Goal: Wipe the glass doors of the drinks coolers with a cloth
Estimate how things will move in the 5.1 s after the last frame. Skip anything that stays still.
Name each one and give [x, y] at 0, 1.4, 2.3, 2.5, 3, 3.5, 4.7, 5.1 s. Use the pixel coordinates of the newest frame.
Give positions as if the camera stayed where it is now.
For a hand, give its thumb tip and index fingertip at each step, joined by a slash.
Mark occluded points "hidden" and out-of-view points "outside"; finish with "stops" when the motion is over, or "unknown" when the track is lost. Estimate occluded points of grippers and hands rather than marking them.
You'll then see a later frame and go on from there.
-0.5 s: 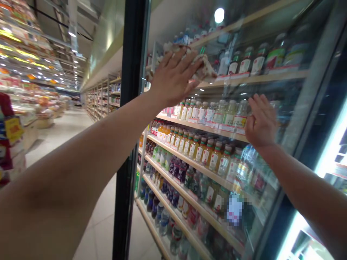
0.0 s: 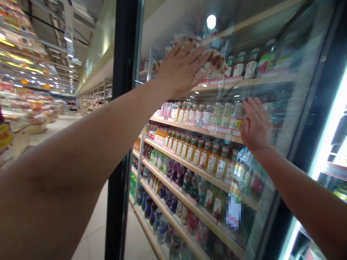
white and brown patterned cloth: [194, 58] [175, 48] [181, 30] [190, 55] [171, 104] [169, 111] [164, 101] [184, 109]
left hand: [204, 74]/[209, 51] [191, 64]/[190, 45] [197, 48]/[200, 27] [203, 72]/[209, 53] [186, 124]/[192, 103] [184, 130]/[187, 109] [171, 117]/[174, 100] [191, 121]/[200, 108]
right hand: [246, 119]/[243, 102] [248, 119]/[244, 103] [242, 121]/[243, 101] [245, 122]/[245, 103] [249, 123]/[248, 104] [246, 122]/[246, 105] [227, 125]/[242, 106] [228, 126]/[243, 106]

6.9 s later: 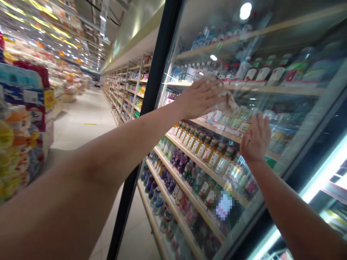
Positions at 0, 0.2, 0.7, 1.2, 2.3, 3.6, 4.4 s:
white and brown patterned cloth: [214, 94] [216, 84] [214, 95] [214, 113] [249, 124] [280, 118] [274, 107]
left hand: [214, 111]/[226, 100] [215, 105]/[224, 90] [211, 115]/[221, 100] [213, 129]/[225, 117] [249, 160]/[261, 140] [192, 110]/[193, 86] [192, 109]/[192, 85]
right hand: [246, 132]/[253, 116] [246, 132]/[253, 116] [245, 133]/[253, 116] [245, 133]/[252, 116] [235, 136]/[243, 121] [265, 129]/[268, 115] [263, 118]/[264, 102]

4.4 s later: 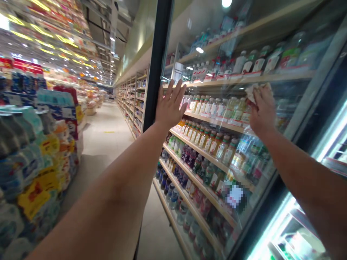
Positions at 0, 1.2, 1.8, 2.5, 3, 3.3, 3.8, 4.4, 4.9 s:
white and brown patterned cloth: [258, 93] hidden [236, 92] [239, 68] [237, 84] [236, 62] [225, 80] [224, 57] [210, 79]

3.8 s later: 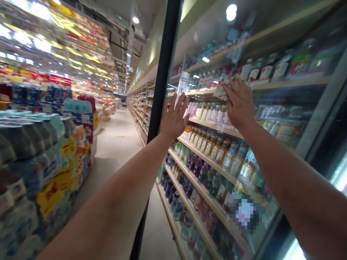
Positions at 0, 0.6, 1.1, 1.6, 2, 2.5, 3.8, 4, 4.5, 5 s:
white and brown patterned cloth: [229, 88] [227, 67] [213, 88] [215, 70] [209, 91] [215, 67] [256, 83] [263, 69] [252, 100] [275, 72]
right hand: [227, 97]/[221, 82] [223, 76]/[219, 63] [213, 98]/[206, 86] [212, 81]/[206, 69] [210, 102]/[200, 89] [210, 76]/[203, 64] [251, 96]/[246, 81] [255, 79]/[259, 63] [250, 109]/[247, 94] [264, 86]/[270, 67]

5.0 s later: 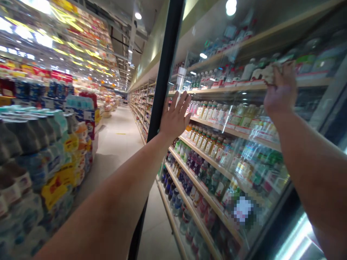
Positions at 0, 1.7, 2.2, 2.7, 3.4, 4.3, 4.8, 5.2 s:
white and brown patterned cloth: [277, 73] hidden [300, 117] [292, 96] [280, 67] [267, 70] [246, 106] [252, 83]

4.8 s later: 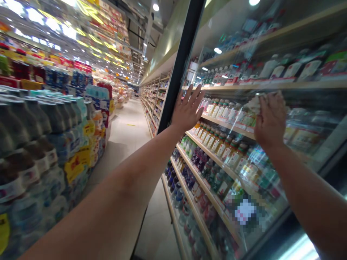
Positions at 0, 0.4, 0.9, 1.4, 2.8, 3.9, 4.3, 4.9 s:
white and brown patterned cloth: [262, 104] [273, 80] [270, 90] [272, 75] [247, 98] [231, 106] [262, 59] [262, 103]
right hand: [257, 114]/[261, 95] [263, 96]/[268, 76] [261, 102]/[266, 82] [261, 89]/[265, 69] [246, 106]/[241, 89] [232, 114]/[222, 102] [256, 71]/[254, 54] [259, 113]/[254, 97]

